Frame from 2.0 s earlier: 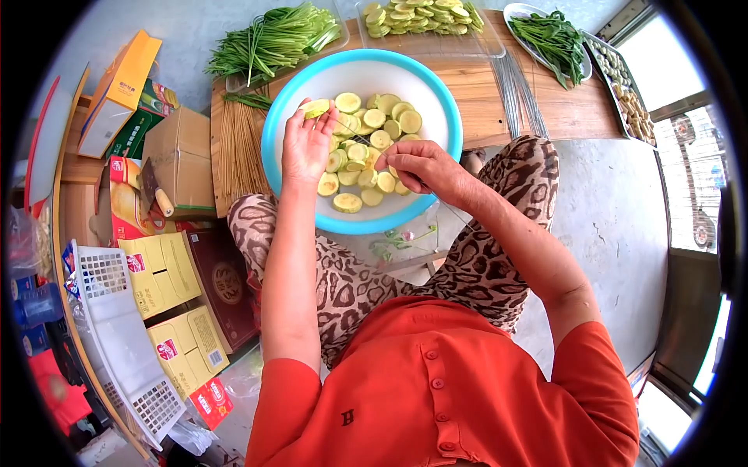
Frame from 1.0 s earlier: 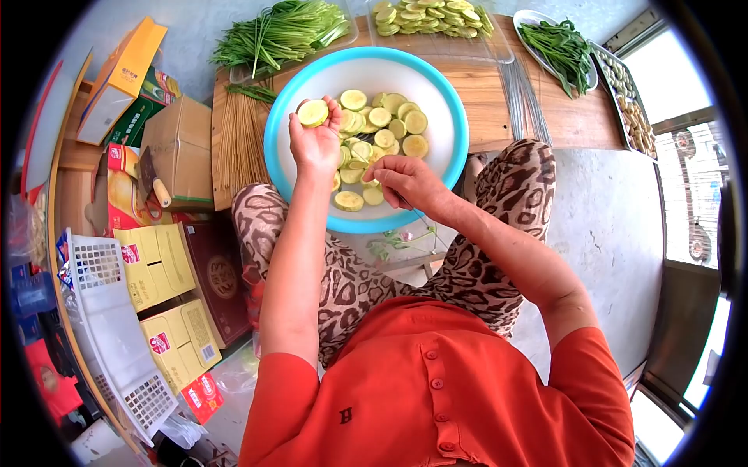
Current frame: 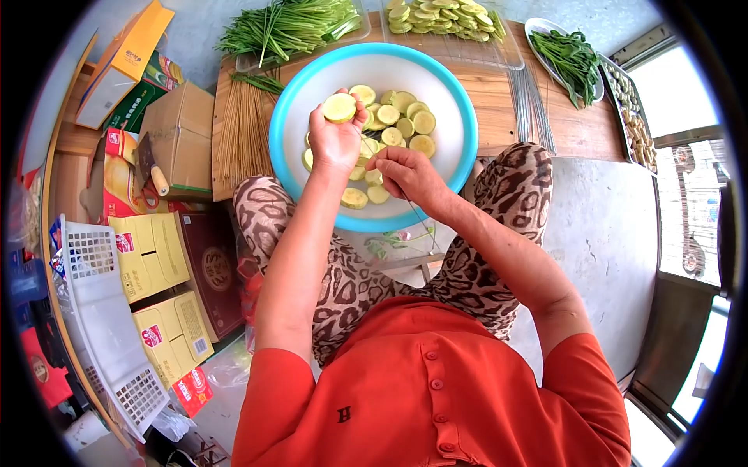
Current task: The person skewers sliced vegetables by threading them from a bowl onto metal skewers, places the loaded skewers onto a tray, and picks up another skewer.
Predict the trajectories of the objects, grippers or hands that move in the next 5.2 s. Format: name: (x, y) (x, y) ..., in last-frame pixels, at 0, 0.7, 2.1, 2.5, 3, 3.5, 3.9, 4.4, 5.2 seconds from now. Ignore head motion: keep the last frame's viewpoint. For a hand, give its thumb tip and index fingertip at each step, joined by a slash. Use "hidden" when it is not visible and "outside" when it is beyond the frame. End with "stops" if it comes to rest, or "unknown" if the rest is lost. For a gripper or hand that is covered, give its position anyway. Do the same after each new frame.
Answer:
metal skewer: (387, 170) (380, 160) (397, 144) (406, 150) (402, 155) (384, 170) (382, 169) hidden hidden
zucchini slice: (339, 107) (338, 106) (374, 101) (386, 108) (381, 119) (360, 141) (360, 141) hidden hidden
zucchini slice: (353, 197) (353, 197) (353, 197) (343, 164) (328, 115) (312, 108) (312, 107) (312, 106) (323, 106)
left hand: (322, 101)/(344, 91) (322, 100)/(343, 90) (345, 107)/(351, 110) (370, 201)/(354, 185) (312, 107)/(335, 108) (296, 106)/(323, 98) (297, 104)/(323, 99) (297, 105)/(323, 98) (308, 103)/(336, 92)
right hand: (379, 164)/(373, 173) (376, 157)/(367, 165) (388, 126)/(377, 136) (401, 133)/(390, 142) (403, 145)/(393, 158) (387, 162)/(378, 175) (387, 164)/(378, 175) unknown

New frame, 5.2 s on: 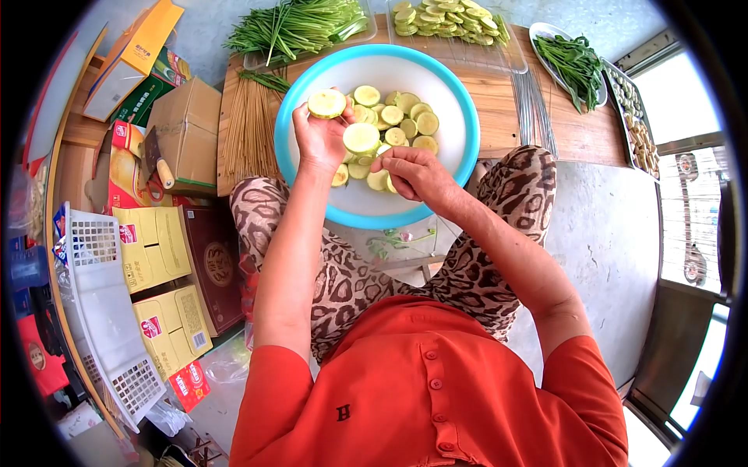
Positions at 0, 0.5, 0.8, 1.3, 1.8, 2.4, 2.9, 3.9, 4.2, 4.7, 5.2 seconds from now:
metal skewer: hidden (375, 161) (373, 164) (373, 162) (367, 160) (365, 155) (350, 148) (358, 135) (374, 118) (450, 54) (458, 16)
zucchini slice: hidden (353, 131) (347, 130) (346, 128) (340, 128) (341, 126) (324, 123) (338, 115) (355, 95) (445, 36) (445, 2)
zucchini slice: (326, 104) (328, 104) (320, 104) (321, 104) (313, 105) (314, 100) (288, 100) (296, 95) (319, 73) (427, 6) outside
left hand: (312, 101)/(340, 91) (316, 102)/(342, 90) (311, 103)/(335, 91) (315, 101)/(335, 91) (295, 104)/(329, 90) (293, 100)/(332, 83) (265, 100)/(305, 75) (296, 97)/(302, 93) (302, 97)/(311, 95) (316, 95)/(322, 94) (323, 96)/(338, 89)

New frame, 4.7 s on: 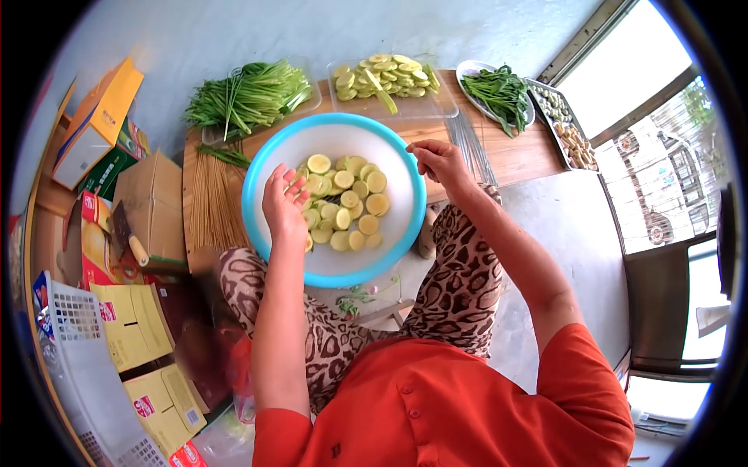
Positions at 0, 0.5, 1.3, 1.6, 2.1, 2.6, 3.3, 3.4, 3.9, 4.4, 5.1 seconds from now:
metal skewer: (393, 118) (395, 78) (380, 69) hidden hidden hidden hidden hidden hidden hidden hidden
metal skewer: hidden hidden hidden hidden (470, 147) (470, 147) (455, 168) (422, 196) (373, 201) (401, 184) (402, 179)
zucchini slice: (387, 102) (383, 67) (380, 62) hidden hidden hidden hidden hidden hidden hidden hidden
zucchini slice: (373, 81) (369, 53) (376, 55) hidden hidden hidden hidden hidden hidden hidden hidden
left hand: (281, 170)/(285, 168) (287, 170)/(299, 162) (299, 158)/(314, 156) (303, 167)/(317, 163) (312, 173)/(322, 172) (316, 173)/(326, 171) (306, 168)/(317, 164) (297, 164)/(309, 159) (320, 174)/(331, 173) (304, 182)/(305, 178) (321, 198)/(326, 178)
right hand: (417, 151)/(408, 153) (405, 102)/(401, 104) (369, 92)/(371, 93) (427, 102)/(428, 102) (463, 177)/(472, 175) (472, 174)/(471, 176) (444, 168)/(443, 176) (410, 205)/(410, 212) (360, 197)/(355, 204) (399, 171)/(392, 176) (399, 164)/(392, 169)

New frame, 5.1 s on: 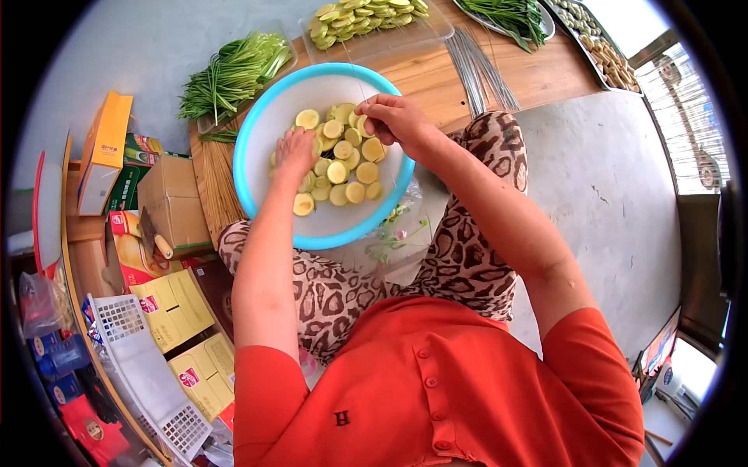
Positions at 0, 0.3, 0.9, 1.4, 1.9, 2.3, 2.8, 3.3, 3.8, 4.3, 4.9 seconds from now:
metal skewer: (372, 121) (365, 126) (322, 181) (317, 184) (314, 183) (312, 184) (312, 186) (310, 184) (308, 180) (313, 165) (345, 140)
zucchini slice: hidden (308, 144) (255, 140) (255, 142) (253, 143) (250, 145) (256, 145) (260, 143) (259, 143) (277, 140) (313, 100)
left hand: (313, 156)/(313, 134) (313, 152)/(310, 139) (240, 142)/(267, 127) (238, 145)/(266, 127) (237, 145)/(264, 129) (234, 145)/(261, 130) (243, 144)/(268, 129) (246, 141)/(273, 128) (249, 140)/(273, 127) (261, 139)/(291, 129) (270, 143)/(275, 140)
right hand: (364, 107)/(358, 114) (358, 114)/(351, 125) (328, 186)/(315, 191) (325, 186)/(312, 191) (325, 188)/(311, 193) (325, 191)/(313, 196) (322, 191)/(310, 196) (314, 186)/(302, 191) (310, 181)/(298, 186) (310, 169)/(301, 174) (340, 132)/(328, 136)

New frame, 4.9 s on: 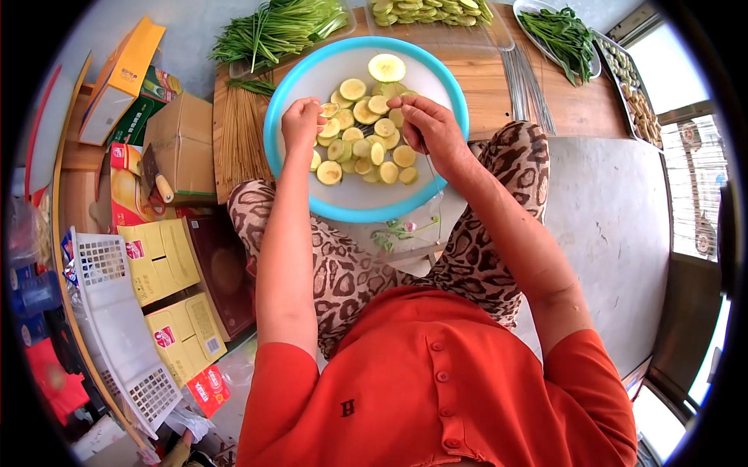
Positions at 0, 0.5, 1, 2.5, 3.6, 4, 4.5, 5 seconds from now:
metal skewer: (408, 117) (418, 119) (419, 116) (372, 144) (368, 144) (365, 139) (359, 144) (356, 145)
zucchini slice: (387, 68) (395, 65) (397, 65) (342, 111) (341, 109) (338, 106) (332, 113) (329, 115)
zucchini slice: hidden hidden hidden (299, 79) (312, 83) (318, 83) (313, 90) (309, 95)
left hand: (314, 101)/(319, 100) (356, 118)/(354, 108) (365, 124)/(367, 102) (279, 81)/(316, 71) (293, 82)/(328, 74) (298, 82)/(332, 72) (292, 93)/(325, 75) (293, 95)/(322, 84)
right hand: (407, 107)/(391, 108) (415, 105)/(398, 105) (415, 103)/(400, 102) (384, 145)/(367, 151) (379, 144)/(362, 151) (372, 140)/(356, 145) (362, 146)/(352, 151) (358, 146)/(349, 149)

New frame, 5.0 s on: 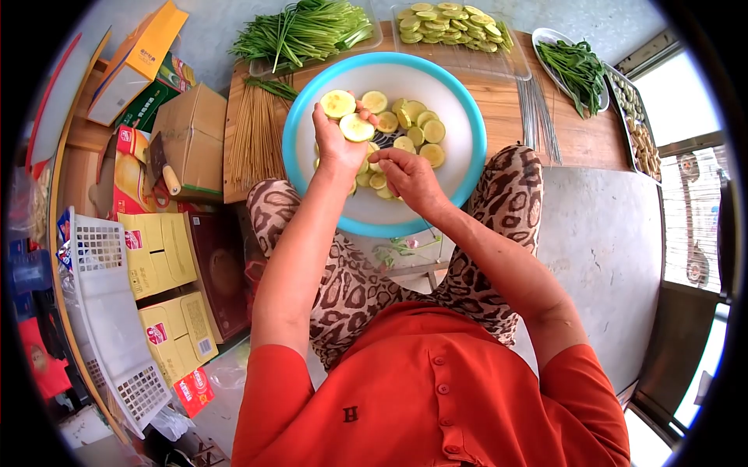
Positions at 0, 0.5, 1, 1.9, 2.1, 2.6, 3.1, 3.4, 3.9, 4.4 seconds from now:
metal skewer: (381, 160) (377, 159) (379, 157) (377, 156) (381, 157) (378, 146) (376, 141) (379, 150) (397, 143) (496, 54)
zucchini slice: (356, 127) (354, 129) (359, 130) (355, 132) (361, 135) (360, 121) (361, 118) (353, 123) (362, 112) (477, 31)
zucchini slice: (338, 104) (334, 105) (340, 104) (336, 108) (343, 111) (338, 93) (343, 92) (331, 101) (339, 95) (459, 14)
left hand: (321, 102)/(353, 96) (316, 106)/(348, 96) (317, 106)/(353, 95) (316, 111)/(349, 97) (321, 111)/(355, 99) (307, 102)/(340, 92) (319, 98)/(340, 97) (323, 96)/(337, 91) (337, 95)/(347, 89) (346, 98)/(348, 94)
right hand: (383, 162)/(374, 164) (379, 164)/(370, 165) (379, 160)/(374, 163) (378, 161)/(373, 166) (378, 158)/(374, 162) (385, 152)/(374, 158) (389, 150)/(377, 151) (393, 163)/(385, 162) (426, 163)/(412, 169) (520, 87)/(505, 90)

